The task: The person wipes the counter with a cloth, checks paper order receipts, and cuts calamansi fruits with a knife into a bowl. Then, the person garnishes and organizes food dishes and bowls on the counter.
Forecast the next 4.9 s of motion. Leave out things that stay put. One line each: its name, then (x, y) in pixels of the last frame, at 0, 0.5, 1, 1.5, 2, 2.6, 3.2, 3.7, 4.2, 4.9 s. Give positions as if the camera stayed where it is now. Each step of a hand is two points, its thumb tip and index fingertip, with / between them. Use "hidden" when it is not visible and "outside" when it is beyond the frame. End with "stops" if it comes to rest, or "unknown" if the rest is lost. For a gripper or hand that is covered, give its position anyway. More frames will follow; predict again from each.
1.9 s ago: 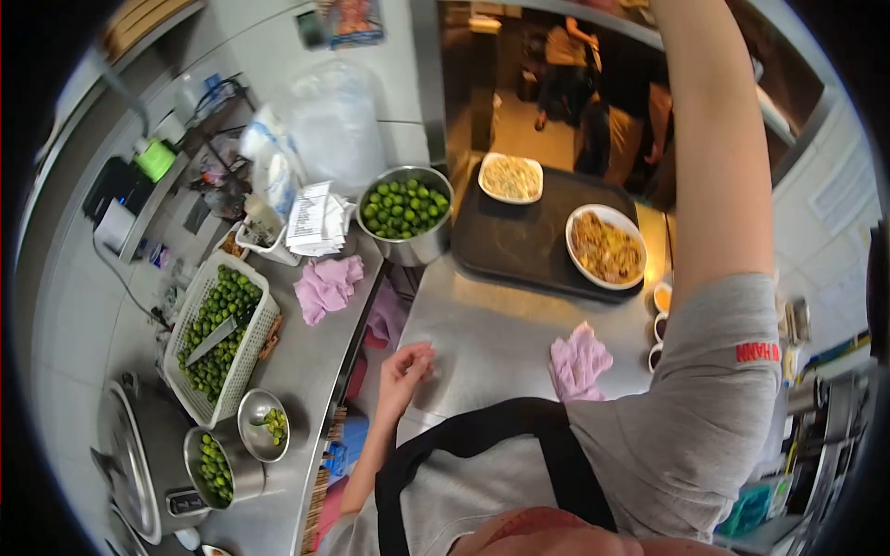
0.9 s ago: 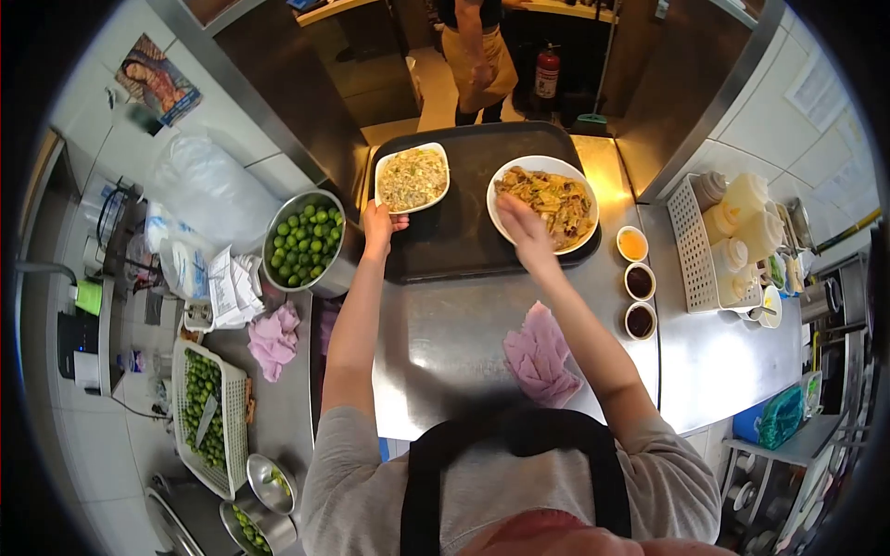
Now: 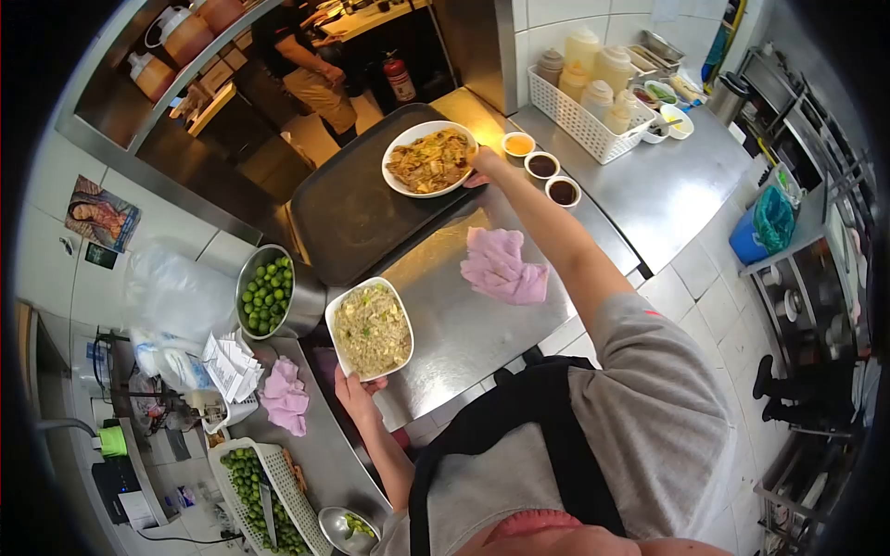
square white bowl of fried rice: (371, 329) (414, 339) (630, 238) (644, 189) (643, 189) (643, 189) (643, 189) (643, 189) (643, 189) hidden
round white bowl of stir-fried meat: (430, 158) (444, 171) (688, 199) (690, 176) (695, 179) (695, 179) (695, 179) (695, 179) (695, 179) hidden
pink cleaning cloth: (503, 265) (503, 265) (503, 265) (503, 265) (486, 267) (454, 307) (357, 307) (525, 308) (434, 389) (406, 431)
left hand: (352, 371)/(352, 355) (386, 382)/(380, 365) (597, 255)/(599, 244) (638, 217)/(618, 208) (521, 323)/(508, 306) (425, 351)/(465, 314) (417, 422)/(437, 391) (433, 409)/(437, 387) (488, 430)/(481, 410) (449, 530)/(435, 520)
right hand: (465, 159)/(463, 158) (503, 174)/(501, 171) (717, 222)/(711, 217) (730, 201)/(732, 199) (505, 280)/(490, 271) (470, 314)/(455, 299) (369, 333)/(359, 317) (546, 320)/(525, 305) (463, 395)/(442, 390) (412, 427)/(399, 435)

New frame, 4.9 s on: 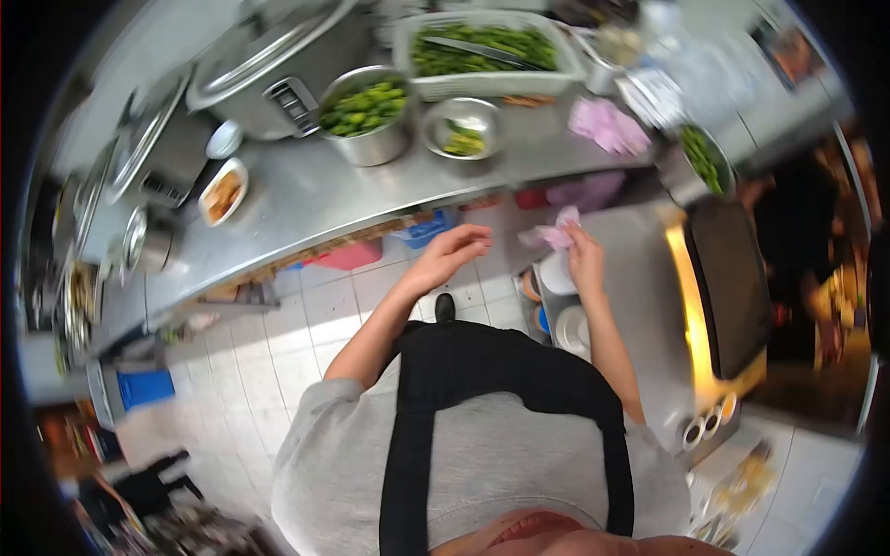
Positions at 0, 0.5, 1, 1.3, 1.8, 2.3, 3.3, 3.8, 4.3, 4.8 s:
pink cleaning cloth: (555, 231) (557, 129) (569, 122) stops
long kitchen knife with black handle: (487, 53) (487, 53) (487, 53) (487, 53) (488, 44) (488, 41) (515, 1) (507, 6) (437, 40) (447, 73)
small green calamansi: hidden hidden hidden hidden hidden hidden hidden (475, 46) (472, 91) (456, 110)
yellow-green calamansi: hidden hidden hidden hidden hidden hidden outside outside outside (375, 19)
left hand: (481, 245)/(491, 233) (365, 211)/(374, 202) (385, 188)/(389, 177) (444, 150)/(445, 136) (458, 75)/(459, 64) (467, 60)/(468, 52) (513, 50)/(507, 41) (483, 46)/(482, 44) (469, 91)/(472, 90) (473, 108)/(464, 108)
right hand: (576, 244)/(572, 227) (556, 144)/(569, 128) (537, 91)/(543, 75) (532, 60)/(537, 46) (541, 73)/(528, 38) (542, 71)/(524, 38) (551, 52)/(549, 34) (539, 59)/(540, 33) (500, 87)/(483, 79) (489, 102)/(474, 102)

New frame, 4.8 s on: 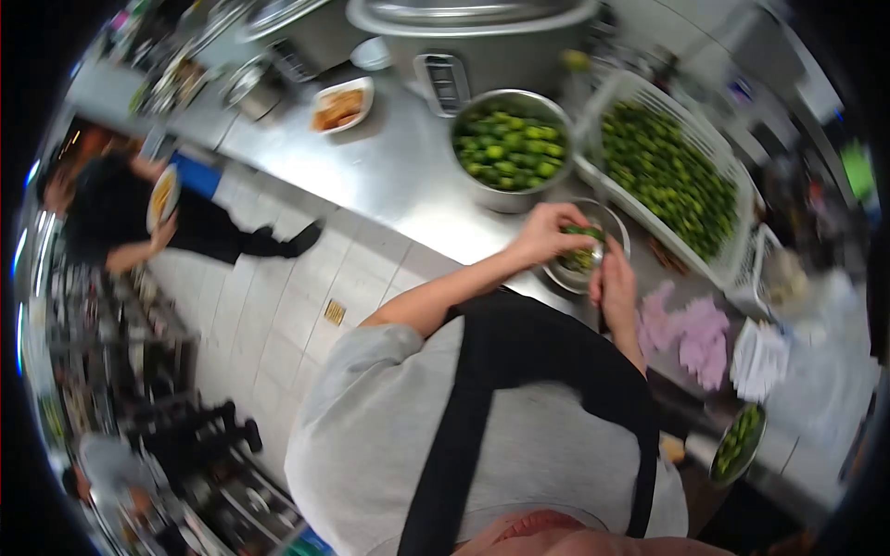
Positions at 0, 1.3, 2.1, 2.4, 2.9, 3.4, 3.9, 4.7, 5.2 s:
pink cleaning cloth: (702, 341) (702, 341) (702, 341) (702, 341) (702, 341) (702, 341) (727, 363) (608, 519) (379, 344)
long kitchen knife with black handle: (592, 195) (572, 182) (580, 193) (685, 165) (686, 165) (691, 180) stops
small green calamansi: (574, 228) (590, 240) (567, 216) (506, 135) hidden hidden hidden hidden hidden
yellow-green calamansi: (574, 61) (517, 69) (531, 97) (653, 64) hidden hidden hidden hidden hidden
left hand: (591, 242)/(585, 230) (586, 238)/(590, 227) (579, 222)/(578, 210) (532, 147)/(526, 122) (633, 172)/(633, 139) (361, 150)/(395, 140) (394, 219)/(437, 214) (522, 410)/(580, 379) (390, 308)/(434, 294)
right hand: (608, 254)/(600, 232) (601, 269)/(608, 237) (607, 279)/(619, 247) (682, 236)/(710, 215) (700, 212)/(722, 182) (748, 316)/(765, 321) (697, 356)/(709, 357) outside/(704, 550) (387, 305)/(418, 264)

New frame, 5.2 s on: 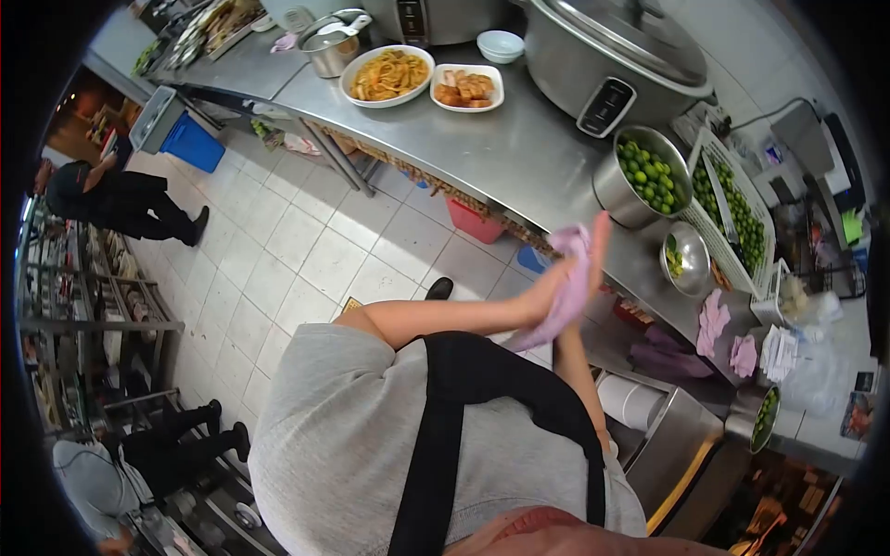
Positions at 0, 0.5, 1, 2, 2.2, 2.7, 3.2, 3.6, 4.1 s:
pink cleaning cloth: (559, 288) (442, 165) (431, 142) (526, 304) (500, 276) (540, 367) (535, 471) (556, 460) (580, 493)
round white bowl of noodles: (387, 75) (387, 75) (388, 75) (389, 201) (414, 229) (450, 259) (561, 339) (598, 349) (635, 415)
left hand: (576, 255)/(590, 253) (436, 168)/(466, 171) (363, 100)/(355, 99) (355, 243)/(356, 214) (373, 269)/(379, 239) (398, 288)/(406, 255) (505, 339)/(522, 308) (549, 329)/(574, 306) (615, 388)/(630, 378)
right hand: (585, 250)/(604, 222) (487, 137)/(481, 131) (445, 174)/(440, 151) (556, 282)/(562, 275) (501, 223)/(512, 173) (556, 346)/(562, 336) (558, 472)/(561, 463) (600, 477)/(593, 474) (608, 517)/(605, 512)

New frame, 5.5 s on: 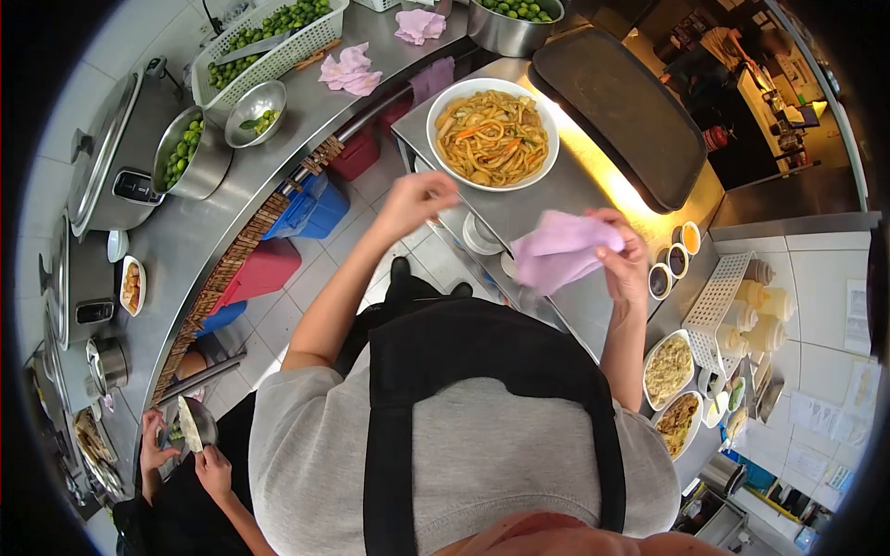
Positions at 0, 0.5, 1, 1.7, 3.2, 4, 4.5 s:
pink cleaning cloth: (563, 250) (547, 234) (576, 212) (583, 226) (541, 189) (566, 170) (565, 198)
round white bowl of noodles: (492, 133) (490, 132) (496, 141) (485, 124) (485, 119) (490, 115) (496, 111)
left hand: (460, 202)/(459, 195) (447, 160)/(441, 140) (442, 146)/(450, 130) (435, 151)/(412, 134) (433, 134)/(433, 103) (434, 109)/(443, 93) (431, 72)/(427, 69)
right hand: (597, 235)/(600, 240) (535, 206)/(522, 182) (572, 166)/(556, 154) (592, 230)/(592, 212) (550, 179)/(546, 164) (558, 125)/(550, 117) (563, 199)/(569, 188)

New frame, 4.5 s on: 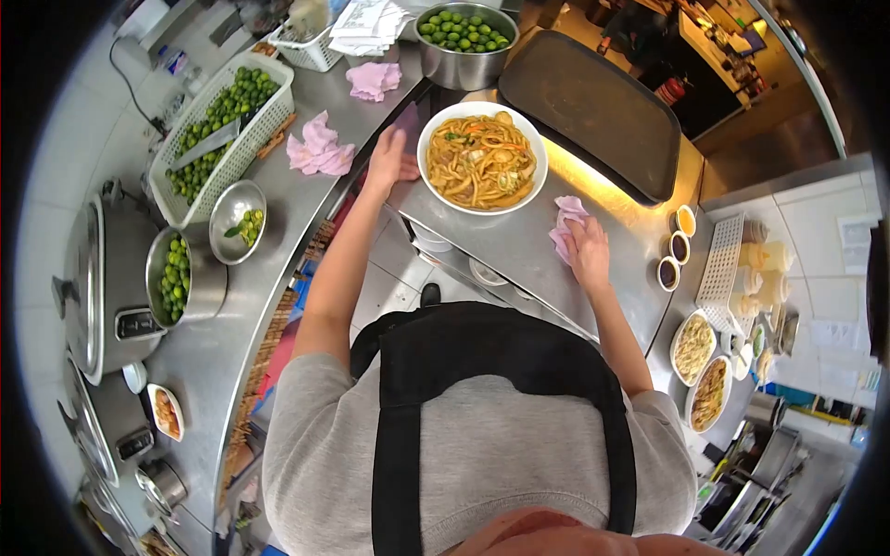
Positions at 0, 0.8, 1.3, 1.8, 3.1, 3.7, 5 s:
pink cleaning cloth: (567, 227) (621, 294) (616, 306) stops
round white bowl of noodles: (481, 157) (508, 177) (560, 207) (554, 204) (556, 208) (553, 205) (547, 202)
left hand: (407, 136)/(398, 129) (473, 213)/(478, 204) (533, 237)/(532, 238) (531, 235)/(518, 230) (519, 231)/(519, 233) (517, 232)/(522, 237) (523, 231)/(510, 227)
right hand: (569, 232)/(572, 220) (621, 311)/(632, 300) (783, 315)/(784, 310) (748, 255)/(744, 250) (628, 206)/(626, 199) (592, 219)/(585, 204) (758, 296)/(758, 284)

